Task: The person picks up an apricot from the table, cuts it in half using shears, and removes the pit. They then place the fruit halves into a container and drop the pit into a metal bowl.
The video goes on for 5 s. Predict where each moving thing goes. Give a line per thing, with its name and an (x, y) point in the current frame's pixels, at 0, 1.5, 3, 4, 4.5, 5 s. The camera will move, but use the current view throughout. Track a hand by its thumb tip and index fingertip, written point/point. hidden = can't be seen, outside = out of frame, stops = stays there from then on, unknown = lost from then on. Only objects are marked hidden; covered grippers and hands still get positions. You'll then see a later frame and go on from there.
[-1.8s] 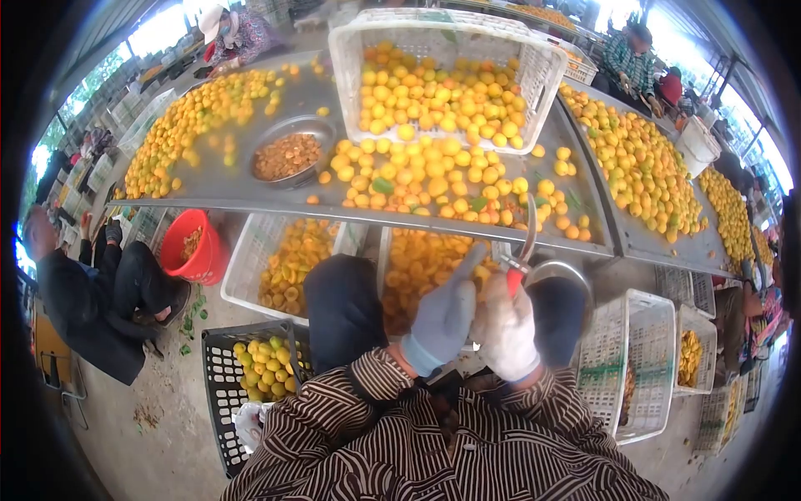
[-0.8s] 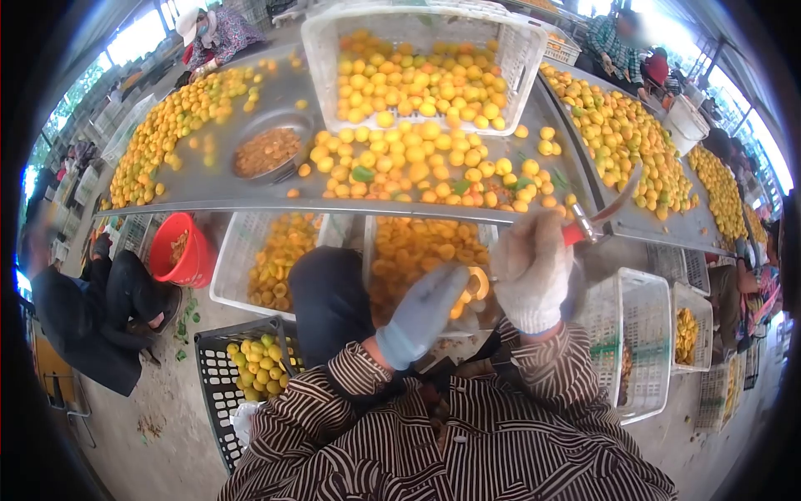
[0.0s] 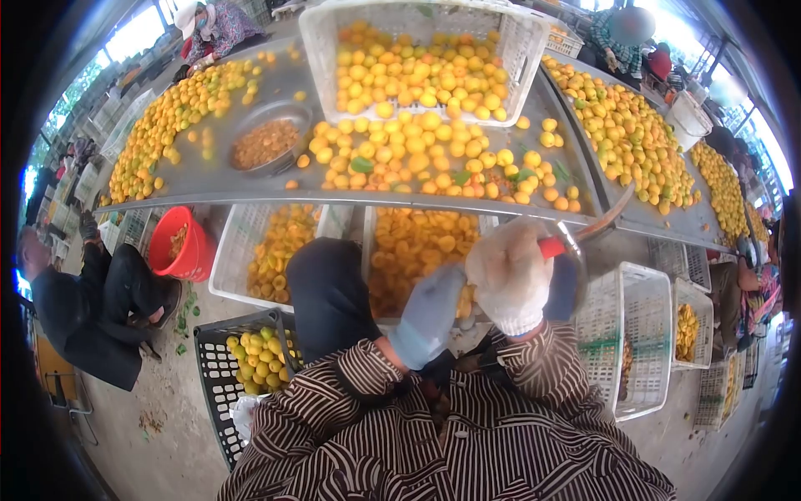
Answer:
red-handled curved cutting tool: (573, 238) (460, 300) (508, 138) (473, 142) (466, 162) (452, 176)
yellow apricot: hidden hidden hidden (412, 121) (446, 159) (432, 166)
left hand: (462, 275)/(470, 275) (265, 241)/(286, 247) (297, 102)/(295, 91) (408, 126)/(419, 115) (459, 175)/(458, 153) (444, 181)/(437, 153)
right hand: (518, 231)/(514, 248) (439, 307)/(450, 292) (483, 142)/(482, 141) (468, 158)/(468, 154) (461, 172)/(462, 166) (450, 185)/(454, 173)

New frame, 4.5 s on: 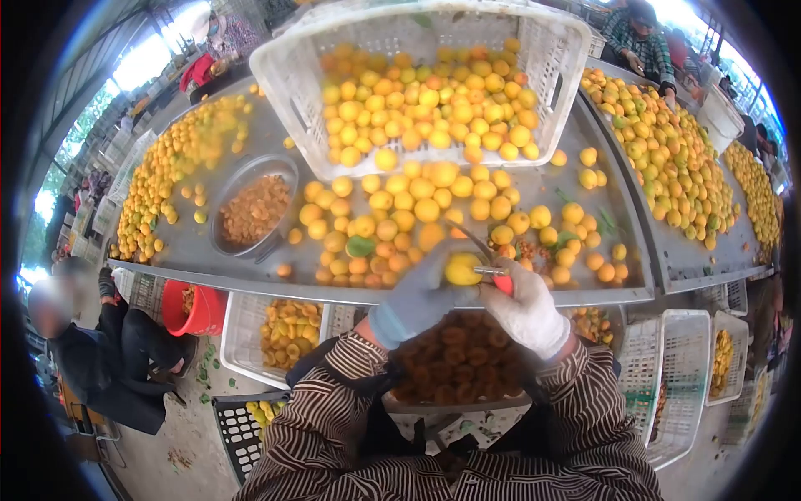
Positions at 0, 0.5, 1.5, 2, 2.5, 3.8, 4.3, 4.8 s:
red-handled curved cutting tool: (491, 267) (473, 277) (478, 267) (472, 272) (465, 278) (459, 286) stops
yellow apricot: (462, 268) (444, 275) (420, 245) (423, 238) (423, 240) (432, 256) (431, 247) (428, 248)
left hand: (479, 294)/(479, 254) (459, 297)/(450, 253) (435, 251)/(430, 231) (421, 241)/(420, 219) (433, 258)/(423, 220) (410, 240)/(446, 235) (418, 236)/(450, 234) (434, 246)/(434, 235)
right hand: (483, 287)/(485, 272) (469, 290)/(475, 271) (462, 288)/(468, 278) (457, 294)/(465, 291) (453, 296)/(465, 290) (450, 302)/(466, 304) (443, 306)/(456, 304) (449, 302)/(465, 304)

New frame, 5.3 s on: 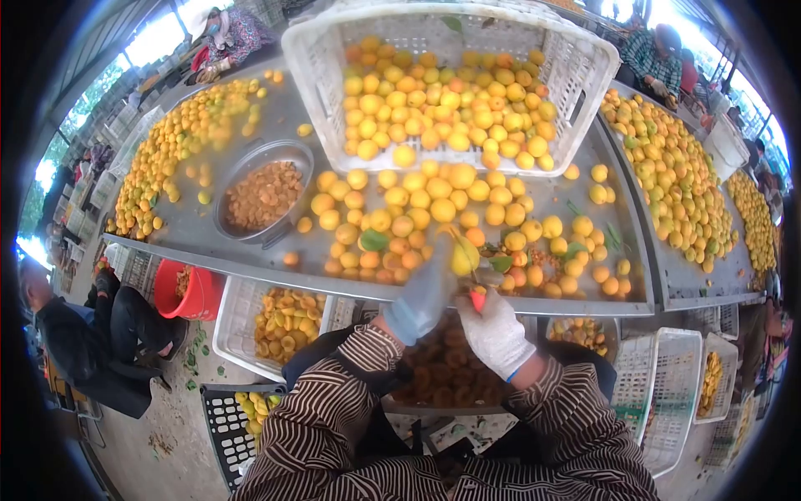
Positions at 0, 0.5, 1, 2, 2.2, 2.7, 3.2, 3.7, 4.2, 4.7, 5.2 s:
red-handled curved cutting tool: (476, 286) (501, 266) (492, 267) (503, 256) (491, 269) (501, 257) (512, 246) (505, 245) (495, 257) (481, 267) (489, 259)
yellow apricot: (463, 258) (473, 272) (476, 273) (483, 272) (473, 279) (478, 271) (489, 267) (477, 274) (480, 266) (464, 279) (469, 278)
left hand: (452, 255)/(465, 251) (465, 254)/(493, 255) (466, 281)/(464, 246) (470, 251)/(479, 232) (475, 262)/(478, 246) (471, 277)/(465, 256) (472, 250)/(481, 226) (464, 247)/(481, 246) (475, 251)/(481, 277) (449, 236)/(476, 280) (471, 272)/(471, 253)
right hand: (462, 298)/(472, 294) (474, 290)/(476, 254) (475, 287)/(476, 262) (491, 275)/(483, 262) (467, 294)/(478, 255) (472, 281)/(473, 275) (494, 275)/(491, 254) (495, 269)/(474, 254) (476, 281)/(480, 252) (460, 301)/(471, 253) (470, 287)/(469, 261)

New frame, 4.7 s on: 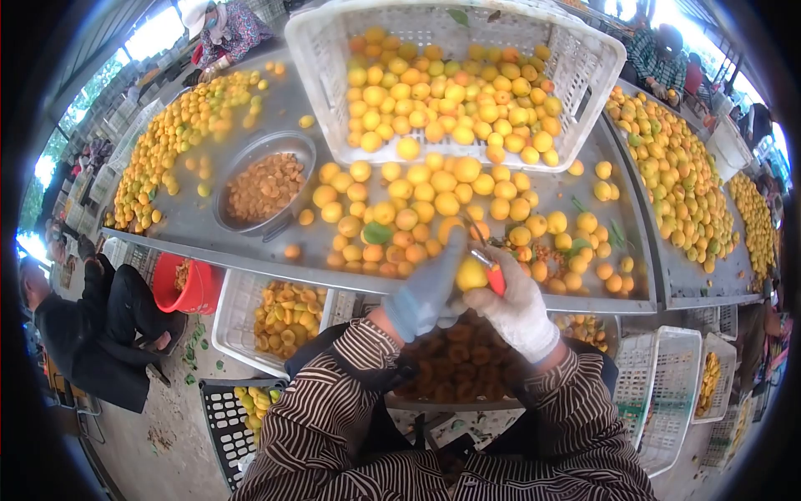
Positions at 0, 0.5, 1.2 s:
red-handled curved cutting tool: (488, 262) (496, 254) (511, 249)
left hand: (457, 230)/(482, 275) (478, 267)/(477, 248) (472, 281)/(466, 250)
right hand: (467, 296)/(478, 247) (477, 282)/(476, 255) (497, 271)/(489, 268)

